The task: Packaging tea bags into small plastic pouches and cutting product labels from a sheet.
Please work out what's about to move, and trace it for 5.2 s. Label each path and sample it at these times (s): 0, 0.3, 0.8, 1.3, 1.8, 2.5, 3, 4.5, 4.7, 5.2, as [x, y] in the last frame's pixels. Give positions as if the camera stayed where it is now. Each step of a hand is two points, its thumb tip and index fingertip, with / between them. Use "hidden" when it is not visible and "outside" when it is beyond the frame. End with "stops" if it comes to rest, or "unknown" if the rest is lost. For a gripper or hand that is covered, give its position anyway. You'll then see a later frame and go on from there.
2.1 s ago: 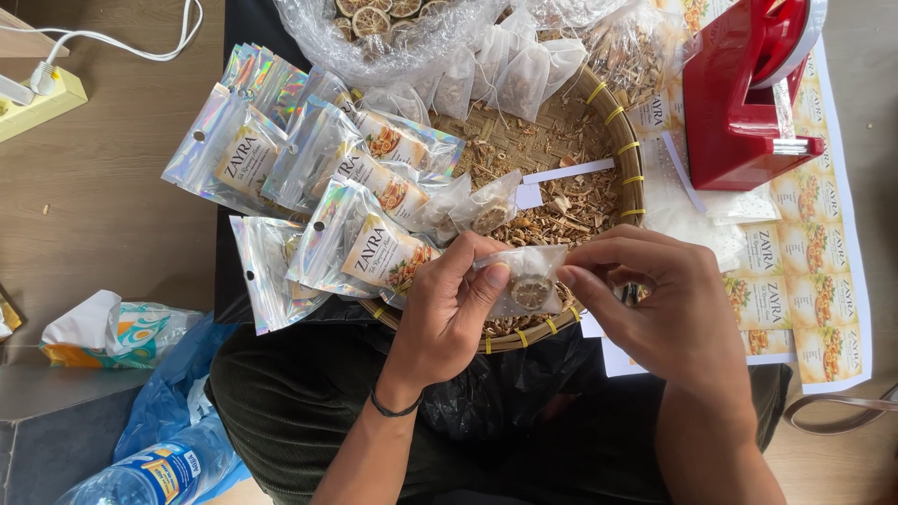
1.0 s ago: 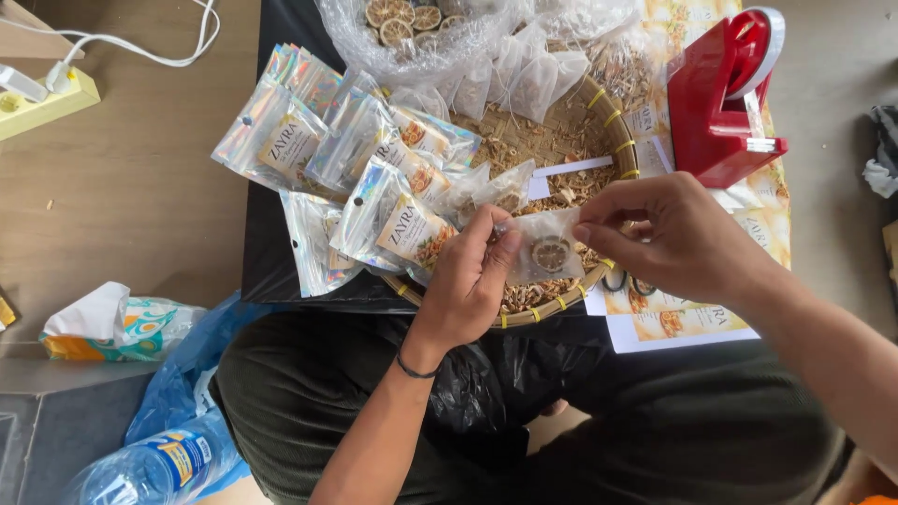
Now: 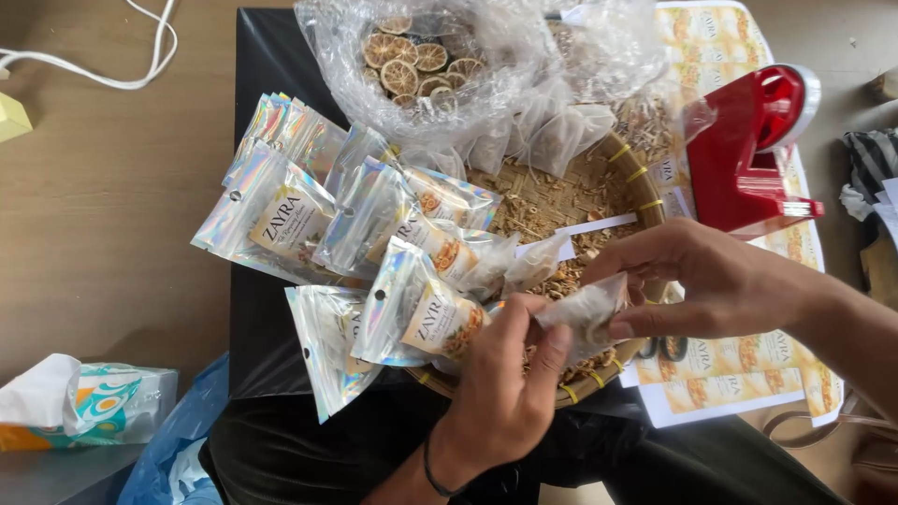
white tea bag with dried citrus slice: [584, 317] [591, 271] [537, 263] [523, 294] [519, 292] [544, 291] stops
black-handled scissors: [662, 342] [662, 342] [662, 342] [662, 342] [662, 342] [662, 342] [662, 342] [689, 320] [684, 321] [730, 364]
left hand: [563, 333]/[564, 322] [591, 393]/[559, 324] [406, 336]/[367, 295] [389, 326]/[368, 284] [386, 335]/[376, 304] [627, 441]/[620, 425] [613, 427]/[601, 417] [630, 415]/[639, 397] [630, 412]/[643, 391] [625, 405]/[642, 385]
right hand: [616, 342]/[587, 316] [644, 279]/[602, 266] [568, 279]/[551, 250] [538, 309]/[531, 275] [542, 305]/[532, 270] [700, 225]/[703, 247] [694, 231]/[677, 234] [673, 326]/[686, 306] [662, 331]/[692, 314] [728, 379]/[703, 365]

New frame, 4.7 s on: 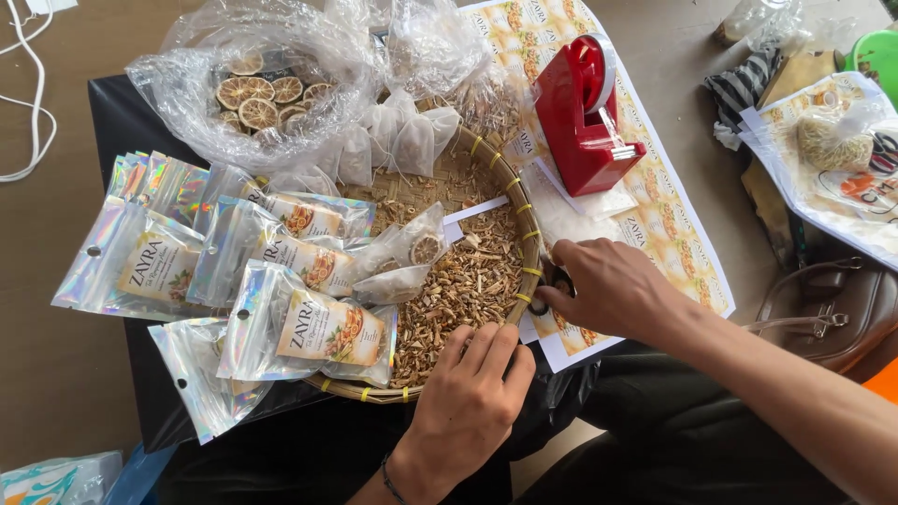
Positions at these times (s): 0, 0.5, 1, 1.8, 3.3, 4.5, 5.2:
black-handled scissors: [550, 281] [587, 305] [655, 272] [651, 317] [636, 363] stops
left hand: [517, 370]/[521, 349] [512, 366]/[520, 345] [519, 334]/[527, 312] [537, 324]/[538, 316] [590, 320]/[562, 285] [561, 229]/[557, 244] [579, 331]/[556, 280]
right hand: [547, 294]/[567, 272] [598, 318]/[581, 313] [671, 302]/[640, 270] [654, 356]/[623, 323] [646, 407]/[623, 388] [644, 404]/[619, 384] [634, 400]/[612, 375]

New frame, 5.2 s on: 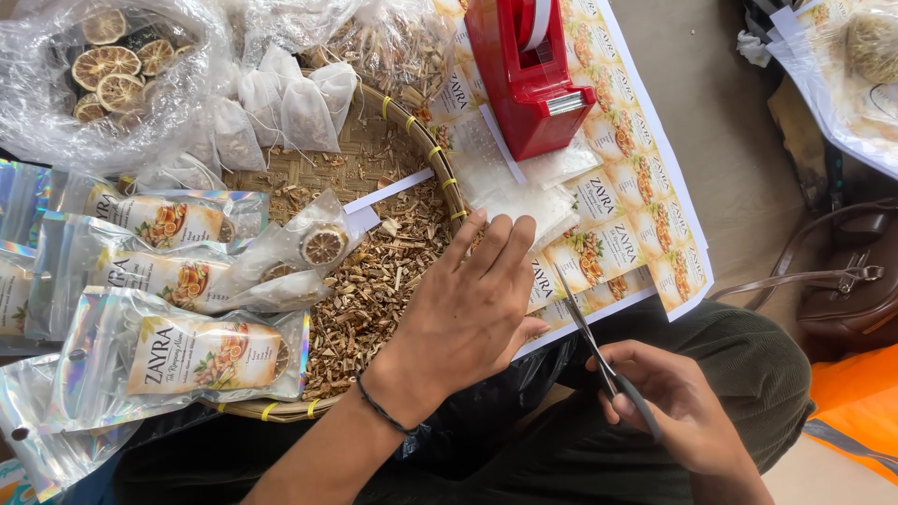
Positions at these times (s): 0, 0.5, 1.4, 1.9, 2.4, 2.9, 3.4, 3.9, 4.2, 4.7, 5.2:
black-handled scissors: [602, 361] [599, 358] [598, 360] [608, 360] [618, 360] [685, 385] [665, 303] [667, 302] [677, 302] [683, 305] [685, 303]
full sheet of ZAYRA labels: [600, 299] [600, 299] [600, 299] [600, 299] [600, 299] [600, 299] [587, 321] [602, 316] [590, 324] [598, 314] [585, 325]
left hand: [543, 321]/[514, 260] [513, 296]/[526, 264] [519, 301]/[523, 271] [517, 291]/[523, 275] [528, 338]/[522, 338] [537, 338]/[529, 346] [547, 356]/[536, 367] [552, 319]/[584, 254] [550, 311]/[575, 260] [547, 296]/[558, 254] [538, 290]/[556, 238]
right hand: [609, 398]/[589, 364] [609, 396]/[589, 363] [607, 396]/[587, 364] [615, 399]/[594, 362] [628, 394]/[606, 365] [709, 462]/[653, 397] [626, 322]/[662, 294] [614, 326]/[661, 296] [623, 324]/[668, 298] [634, 324]/[679, 300] [637, 323]/[679, 298]

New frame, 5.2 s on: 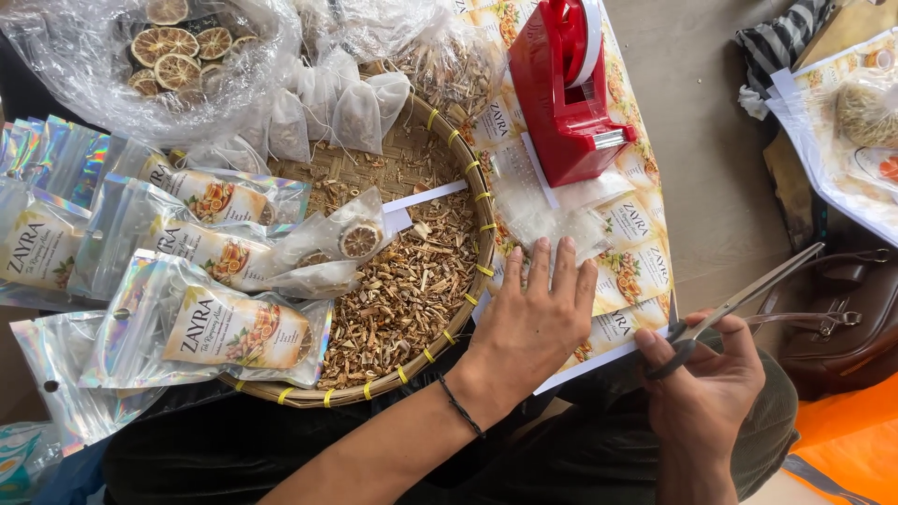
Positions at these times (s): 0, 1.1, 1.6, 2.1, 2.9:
black-handled scissors: [700, 327] [724, 370] [685, 361] [672, 303] [697, 360]
full sheet of ZAYRA labels: [613, 337] [604, 354] [608, 352] [600, 362] [632, 349]
left hand: [559, 304]/[582, 256] [553, 294]/[586, 248] [551, 288]/[544, 297] [551, 295]/[562, 289] [592, 298]/[603, 229]
right hand: [654, 342]/[694, 322] [666, 371]/[719, 365] [653, 379]/[684, 348] [638, 333]/[678, 291] [656, 371]/[687, 359]

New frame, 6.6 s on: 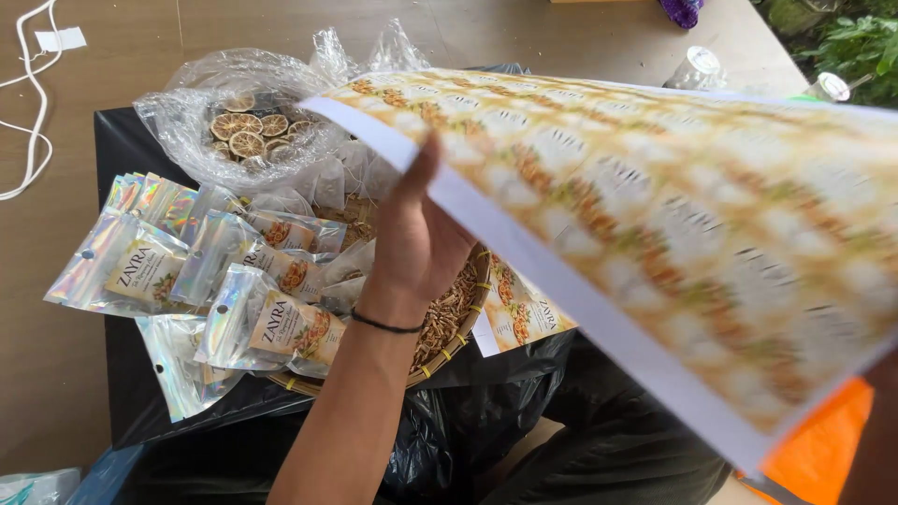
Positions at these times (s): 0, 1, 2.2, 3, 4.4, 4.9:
black-handled scissors: hidden [639, 339] [462, 483] hidden hidden hidden
full sheet of ZAYRA labels: [631, 217] [483, 248] [600, 220] [500, 184] [445, 218] [405, 219]
ZAYRA label sheet with cut-out notch: [526, 311] [526, 311] [526, 311] [526, 311] [620, 238] [610, 269]
left hand: [425, 145]/[480, 127] [397, 228]/[369, 189] [601, 159]/[577, 109] [401, 81]/[405, 34] [442, 171]/[422, 104] [553, 209]/[556, 201]
right hand: [842, 371]/[873, 311] [642, 371]/[653, 321] [468, 497]/[465, 478] [529, 385]/[525, 374] [636, 206]/[625, 179] [602, 210]/[587, 199]

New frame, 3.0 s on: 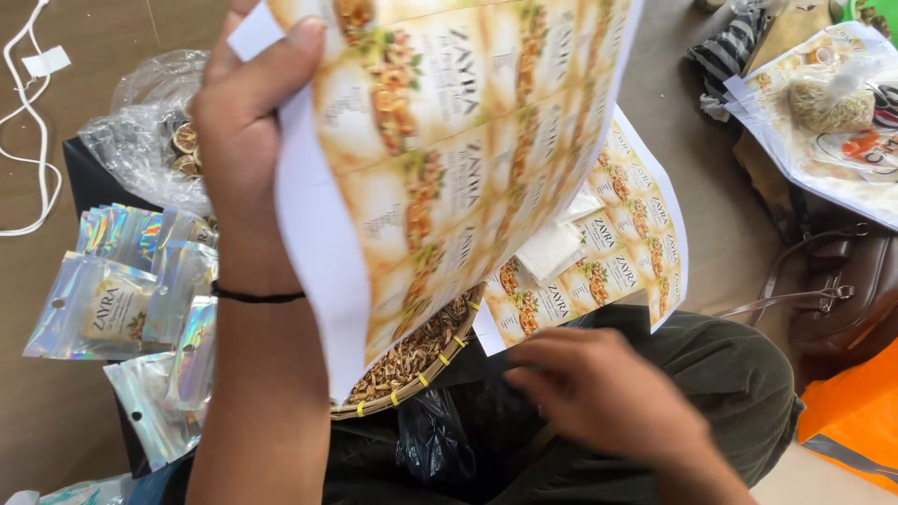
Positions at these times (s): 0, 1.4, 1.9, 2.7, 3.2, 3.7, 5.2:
full sheet of ZAYRA labels: [456, 154] [415, 195] [386, 196] [372, 196] [359, 197] [361, 206] [363, 223]
ZAYRA label sheet with cut-out notch: [615, 231] [628, 196] [614, 235] [629, 172] [618, 186] [628, 194] [651, 206]
red tape dispenser: [554, 102] [554, 102] [561, 93] [548, 102] [540, 97] [535, 93] [539, 102]
left hand: [304, 43]/outside [406, 141]/[366, 65] [554, 164]/[557, 154] [549, 159]/[557, 142] [547, 168]/[550, 143] [545, 169]/[545, 141] [543, 161]/[547, 138]
right hand: [526, 372]/[522, 360] [649, 152]/[634, 120] [606, 163]/[588, 151] [677, 146]/[666, 123] [666, 174]/[653, 163] [689, 194]/[679, 176] [744, 211]/[739, 187]

